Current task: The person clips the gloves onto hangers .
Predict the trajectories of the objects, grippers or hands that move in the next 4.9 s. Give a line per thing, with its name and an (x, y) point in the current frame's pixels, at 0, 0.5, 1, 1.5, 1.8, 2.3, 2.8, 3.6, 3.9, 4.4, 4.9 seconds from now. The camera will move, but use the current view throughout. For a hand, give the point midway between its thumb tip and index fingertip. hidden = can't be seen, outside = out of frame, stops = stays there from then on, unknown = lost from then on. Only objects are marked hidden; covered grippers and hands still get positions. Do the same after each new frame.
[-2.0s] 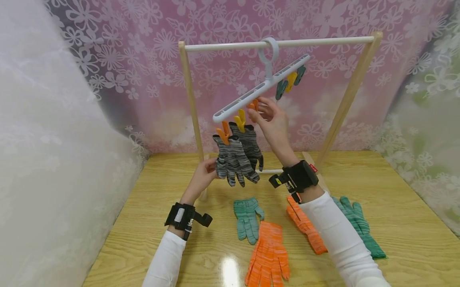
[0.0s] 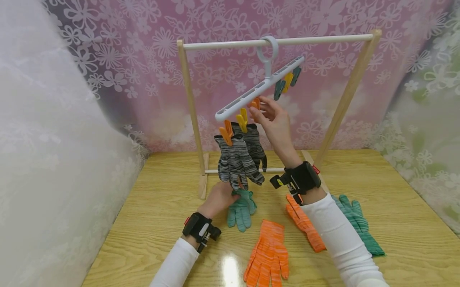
light green knit glove: (243, 209) (244, 210) (245, 207) (235, 193) (242, 196) (238, 210) (236, 210) (231, 211) (231, 215) (232, 220) hidden
left hand: (242, 189) (250, 208) (246, 213) (238, 190) (243, 195) (244, 200) (235, 195) (234, 193) (244, 198) (247, 207) unknown

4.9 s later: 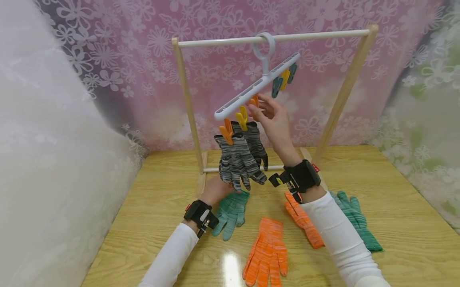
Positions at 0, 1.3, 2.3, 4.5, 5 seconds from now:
light green knit glove: hidden (235, 199) (233, 184) (264, 130) hidden

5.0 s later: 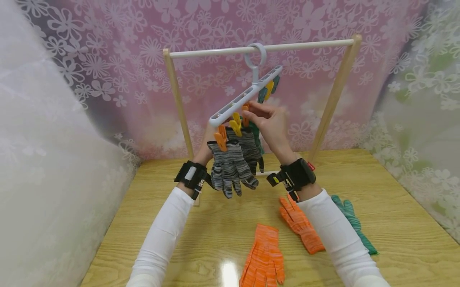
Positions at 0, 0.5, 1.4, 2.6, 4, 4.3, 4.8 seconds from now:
white hanger with colored clips: (251, 93) (253, 92) (255, 87) (262, 86) (269, 86) (269, 87) (266, 88)
right hand: (250, 107) (251, 110) (252, 117) (238, 143) (274, 185) (268, 207) (265, 251)

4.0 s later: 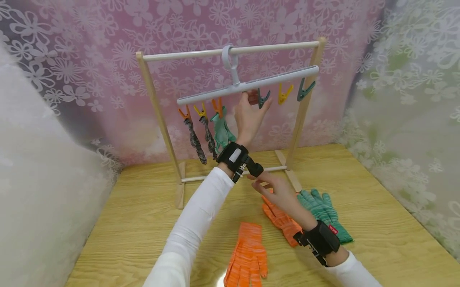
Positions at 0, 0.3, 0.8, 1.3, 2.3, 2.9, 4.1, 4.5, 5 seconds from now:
orange knit glove: (247, 256) (247, 256) (246, 255) (247, 245) (247, 221) (248, 219) (243, 195) (241, 172) (241, 157)
white hanger with colored clips: (244, 87) (244, 88) (241, 89) (238, 91) (231, 93) stops
left hand: (267, 96) (268, 99) (264, 101) (260, 104) (246, 109) (245, 108) stops
right hand: (253, 182) (248, 204) (247, 247) (247, 235) (248, 208) (257, 199) (247, 172) (248, 154) (249, 137)

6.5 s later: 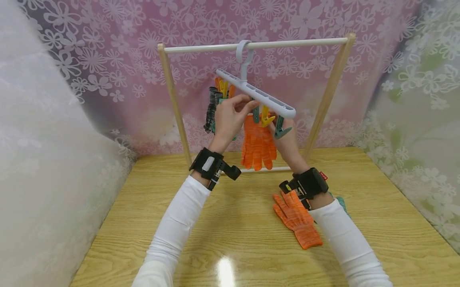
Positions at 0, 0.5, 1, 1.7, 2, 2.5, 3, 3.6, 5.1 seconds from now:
orange knit glove: (296, 219) (296, 219) (296, 219) (296, 219) (296, 219) (296, 219) (296, 219) (296, 219) (288, 211)
left hand: (260, 102) (260, 103) (261, 107) (255, 108) (264, 112) (280, 115) (279, 113) (276, 111) (271, 114)
right hand: (268, 116) (268, 116) (267, 116) (268, 131) (266, 136) (265, 137) (277, 165) (291, 213) (287, 210)

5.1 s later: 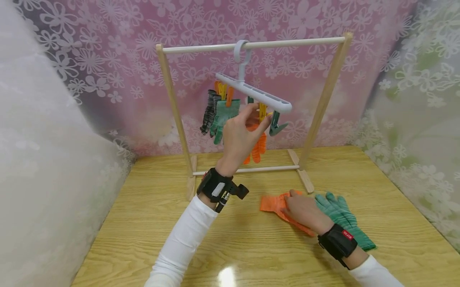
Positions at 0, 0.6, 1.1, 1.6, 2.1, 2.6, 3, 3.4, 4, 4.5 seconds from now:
orange knit glove: (287, 210) (289, 213) (287, 213) (285, 214) (277, 214) (270, 203) (267, 194) (267, 184) (268, 171) (266, 162)
right hand: (287, 210) (274, 193) (270, 198) (268, 200) (262, 194) (265, 179) (269, 171) (272, 164) (275, 150) (276, 141)

